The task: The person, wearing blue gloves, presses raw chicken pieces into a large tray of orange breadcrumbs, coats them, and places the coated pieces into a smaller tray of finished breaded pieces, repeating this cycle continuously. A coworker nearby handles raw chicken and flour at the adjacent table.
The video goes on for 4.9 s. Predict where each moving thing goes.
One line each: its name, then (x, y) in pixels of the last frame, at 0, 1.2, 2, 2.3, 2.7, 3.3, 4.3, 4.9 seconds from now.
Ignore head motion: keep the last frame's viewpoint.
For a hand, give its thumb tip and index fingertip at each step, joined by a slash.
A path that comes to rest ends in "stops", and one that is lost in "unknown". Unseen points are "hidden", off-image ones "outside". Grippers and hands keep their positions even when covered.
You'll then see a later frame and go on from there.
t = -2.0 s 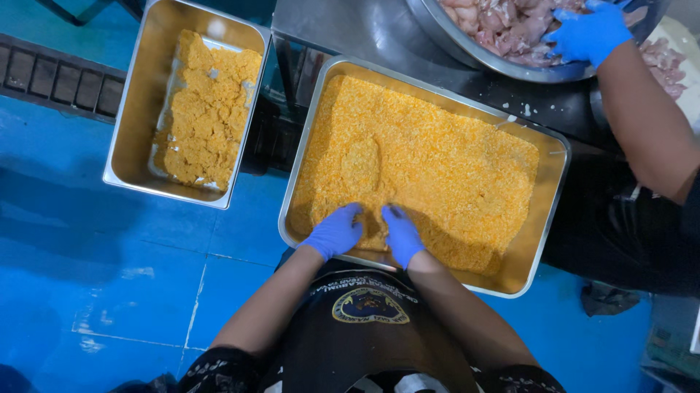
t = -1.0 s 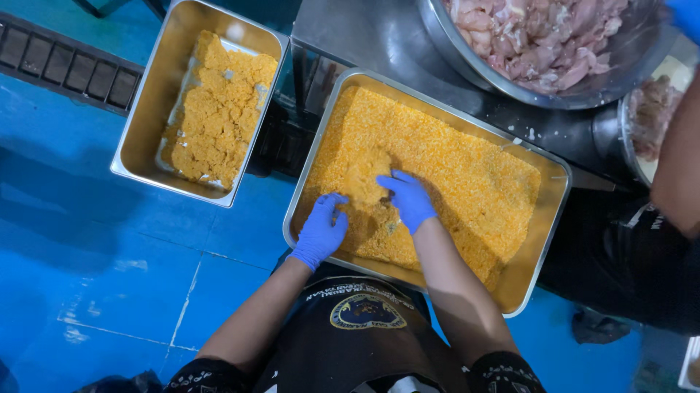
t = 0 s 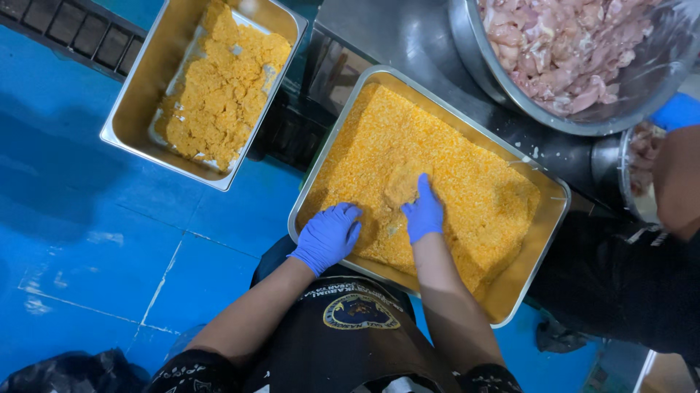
breaded chicken piece: (405, 186) (252, 77) hidden hidden hidden hidden hidden hidden
left hand: (358, 227)/(358, 214) (359, 228)/(354, 226) (364, 221)/(364, 212) (378, 184)/(375, 152) (395, 230)/(406, 207) (390, 208)/(378, 182) (396, 205)/(393, 194) (382, 222)/(379, 210)
right hand: (422, 176)/(418, 176) (251, 57)/(244, 53) (406, 193)/(408, 186) (473, 240)/(466, 244) (487, 222)/(472, 205) (421, 207)/(423, 195) (421, 205)/(422, 203) (439, 210)/(440, 203)

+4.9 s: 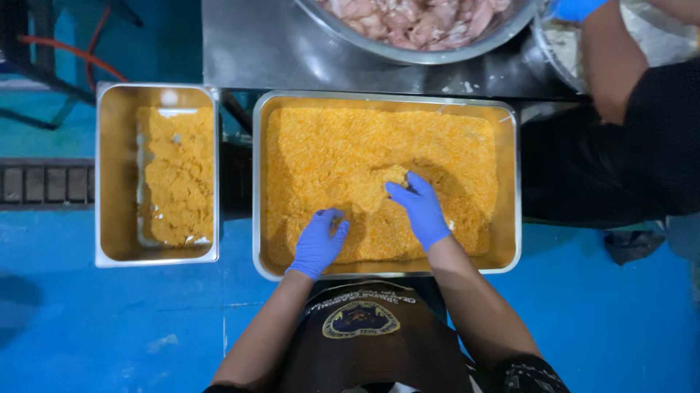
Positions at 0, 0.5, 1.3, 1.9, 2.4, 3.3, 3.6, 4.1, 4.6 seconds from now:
breaded chicken piece: (383, 183) (381, 216) hidden hidden hidden hidden hidden (358, 191) (386, 181)
left hand: (346, 224)/(340, 215) (367, 241)/(362, 217) (333, 244)/(330, 229) (331, 243)/(326, 239) (332, 241)/(327, 239) (332, 242)/(327, 240) (331, 241)/(327, 237) (327, 238)/(325, 236) (330, 215)/(334, 204)
right hand: (391, 188)/(392, 181) (390, 225)/(386, 207) (327, 220)/(343, 180) (360, 218)/(354, 188) (365, 207)/(357, 184) (346, 239)/(357, 198) (337, 222)/(341, 186) (354, 195)/(361, 178) (401, 182)/(410, 159)

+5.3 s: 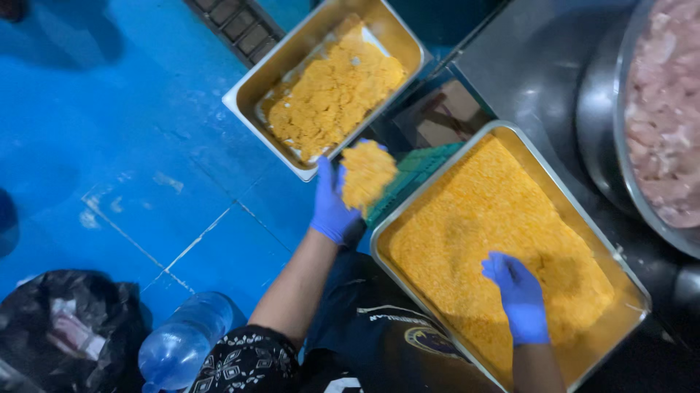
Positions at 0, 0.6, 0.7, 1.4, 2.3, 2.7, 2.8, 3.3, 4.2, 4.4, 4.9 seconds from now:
breaded chicken piece: (366, 175) (285, 97) (297, 101) hidden hidden hidden hidden hidden hidden hidden hidden
breaded chicken piece: hidden hidden hidden hidden (511, 322) (505, 285) (467, 264) (443, 261) hidden hidden hidden
left hand: (319, 160)/(364, 148) (245, 110)/(282, 108) (274, 118)/(304, 122) (466, 298)/(482, 267) (434, 269)/(439, 262) (436, 249)/(440, 240) (432, 240)/(435, 231) (423, 253)/(418, 249) (432, 256)/(424, 251) stops
right hand: (500, 261)/(493, 255) (489, 288)/(487, 279) (484, 291)/(485, 283) (494, 284)/(485, 275) (535, 308)/(549, 313) (514, 293)/(530, 286) (494, 276)/(510, 267) (465, 268)/(455, 261) (434, 252)/(478, 233) (428, 262)/(452, 235) (446, 251)/(458, 234)

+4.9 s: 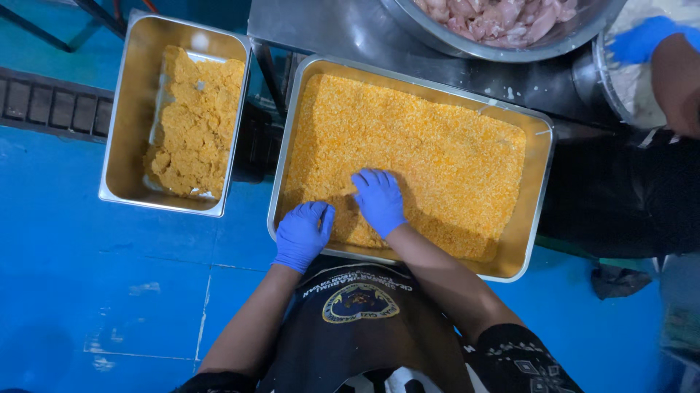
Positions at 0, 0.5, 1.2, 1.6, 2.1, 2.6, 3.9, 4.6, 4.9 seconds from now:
breaded chicken piece: hidden (368, 173) hidden hidden hidden hidden (372, 184) (169, 167) (178, 163)
left hand: (331, 209)/(326, 211) (333, 210)/(326, 212) (335, 214)/(329, 199) (333, 212)/(329, 206) (334, 212)/(329, 210) (334, 210)/(330, 207) (336, 162)/(380, 158) (112, 163)/(136, 147) (151, 163)/(182, 161)
right hand: (357, 197)/(354, 176) (387, 188)/(397, 179) (346, 196)/(360, 159) (336, 212)/(342, 169) (354, 202)/(371, 159) (341, 224)/(343, 184) (414, 178)/(408, 166) (419, 210)/(418, 201) (440, 205)/(443, 200)

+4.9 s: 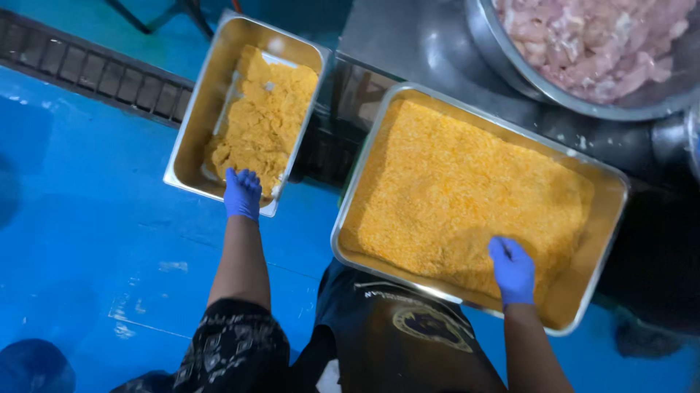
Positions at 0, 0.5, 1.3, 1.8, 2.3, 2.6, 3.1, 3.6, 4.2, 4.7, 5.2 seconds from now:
breaded chicken piece: hidden hidden (490, 197) (464, 201) (429, 199) (409, 210) (407, 208) hidden hidden hidden (424, 211)
left hand: (225, 159)/(250, 160) (412, 220)/(411, 199) (408, 233)/(411, 210) (414, 229)/(413, 210) (398, 244)/(395, 224) (398, 242)/(394, 230) stops
right hand: (493, 243)/(496, 237) (560, 204)/(553, 210) (507, 186)/(496, 180) (478, 195)/(494, 193) (430, 211)/(439, 194) (449, 233)/(465, 214) (408, 237)/(423, 202) (390, 229)/(396, 194) (393, 263)/(377, 236) (407, 223)/(410, 194) (430, 204)/(429, 192)

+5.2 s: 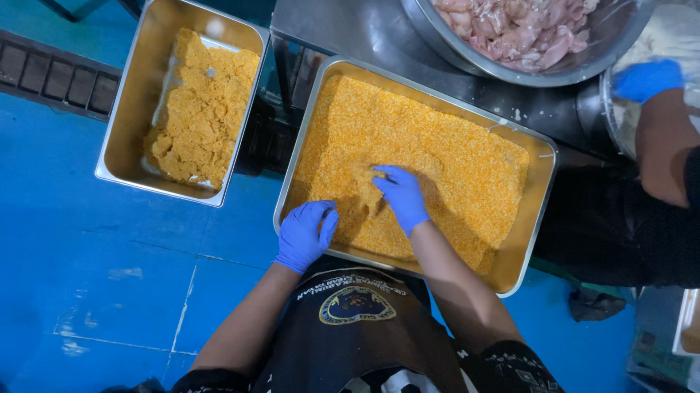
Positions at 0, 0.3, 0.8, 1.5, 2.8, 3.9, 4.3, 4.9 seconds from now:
breaded chicken piece: (369, 187) (377, 176) (364, 177) hidden (367, 188) (357, 173) (174, 133) (187, 63)
left hand: (336, 215)/(332, 206) (337, 215)/(333, 207) (339, 216)/(335, 211) (338, 216)/(333, 212) (358, 210)/(351, 190) (354, 178)/(359, 162) (154, 132)/(160, 118) (166, 58)/(172, 64)
right hand: (376, 181)/(375, 169) (397, 190)/(404, 182) (377, 197)/(386, 180) (356, 191)/(388, 154) (375, 202)/(376, 176) (420, 206)/(421, 196) (403, 219)/(400, 209) (427, 231)/(425, 223)

